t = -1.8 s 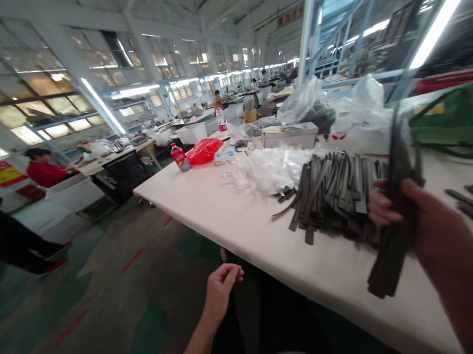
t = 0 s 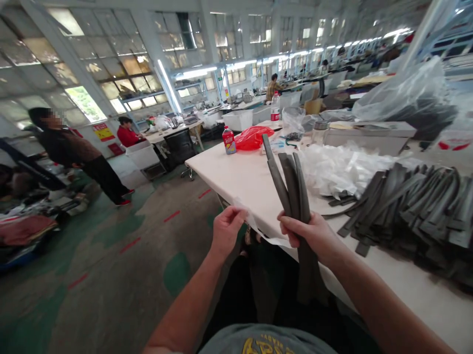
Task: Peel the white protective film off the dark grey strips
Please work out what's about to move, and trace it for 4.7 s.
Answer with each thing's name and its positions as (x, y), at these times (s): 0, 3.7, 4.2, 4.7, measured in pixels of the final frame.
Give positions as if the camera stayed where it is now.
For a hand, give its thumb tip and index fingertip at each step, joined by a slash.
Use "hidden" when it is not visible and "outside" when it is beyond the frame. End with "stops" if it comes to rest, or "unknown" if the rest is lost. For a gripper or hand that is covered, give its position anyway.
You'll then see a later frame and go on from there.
bunch of dark grey strips: (302, 221) (287, 254) (297, 263) (299, 269)
translucent white film sleeve: (255, 224) (212, 208) (223, 223) (222, 222)
left hand: (245, 211)/(247, 213) (217, 207)/(219, 211) (231, 222)/(231, 226) (227, 218)/(227, 222)
right hand: (279, 217)/(281, 225) (280, 268)/(282, 282) (284, 270)/(285, 289) (291, 285)/(294, 294)

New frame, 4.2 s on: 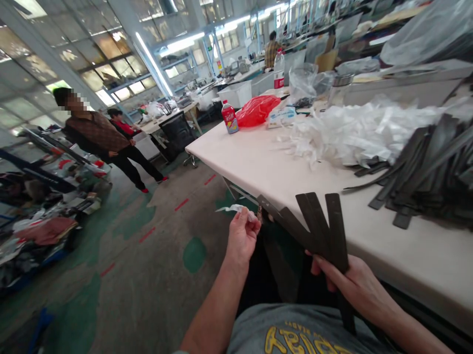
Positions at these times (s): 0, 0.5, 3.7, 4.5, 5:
bunch of dark grey strips: (329, 246) (331, 251) (316, 236) (305, 238) (453, 253)
translucent white film sleeve: (236, 209) (235, 208) (272, 219) (268, 233) (423, 233)
left hand: (246, 207)/(246, 212) (241, 203)/(241, 207) (277, 222)/(282, 222) (297, 250)/(298, 253) unknown
right hand: (315, 255)/(315, 273) (324, 270)/(326, 277) (304, 252)/(308, 269) (312, 264)/(311, 274) unknown

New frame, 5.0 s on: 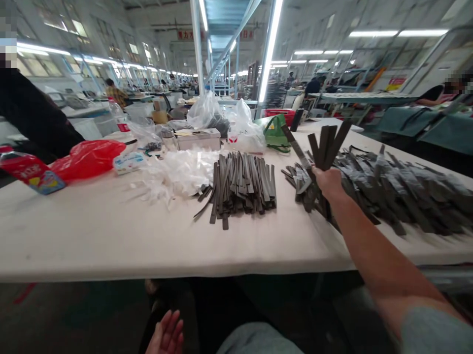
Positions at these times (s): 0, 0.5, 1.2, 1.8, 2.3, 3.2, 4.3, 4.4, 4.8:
bunch of dark grey strips: (234, 241) (283, 197) (268, 219) (231, 243) (186, 238) (179, 248) (209, 278) (203, 278) (211, 265)
translucent white film sleeve: (232, 226) (283, 175) (283, 175) (283, 175) (283, 175) (283, 175) hidden hidden hidden
translucent white film sleeve: hidden hidden (163, 190) (176, 247) (194, 287) (200, 297) (132, 295) (132, 287) (131, 287)

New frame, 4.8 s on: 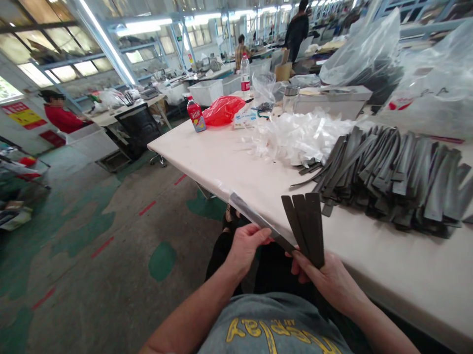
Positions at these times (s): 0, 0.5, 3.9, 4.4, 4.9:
bunch of dark grey strips: (308, 236) (296, 226) hidden outside (432, 246)
translucent white film sleeve: (244, 208) (255, 216) hidden hidden hidden
translucent white film sleeve: hidden hidden hidden (268, 152) (264, 186)
left hand: (269, 229)/(271, 231) (278, 234)/(283, 235) (275, 169)/(271, 164) (274, 158)/(272, 161) (254, 192)/(251, 193)
right hand: (294, 250)/(294, 265) (282, 242)/(284, 260) unknown

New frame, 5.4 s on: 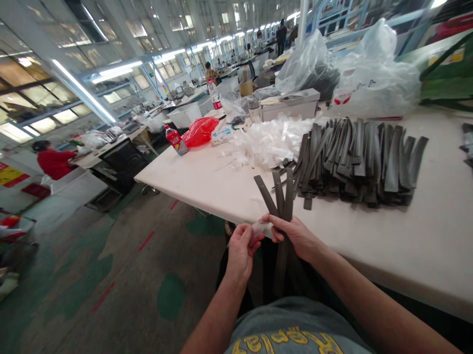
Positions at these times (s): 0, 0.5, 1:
bunch of dark grey strips: (283, 216) (240, 216) (263, 252)
translucent white film sleeve: (260, 230) (258, 246) (209, 240)
left hand: (251, 227)/(250, 228) (265, 251)/(266, 251) (211, 239)/(214, 242)
right hand: (268, 215)/(261, 221) (245, 232)/(250, 239) (258, 271)/(266, 289)

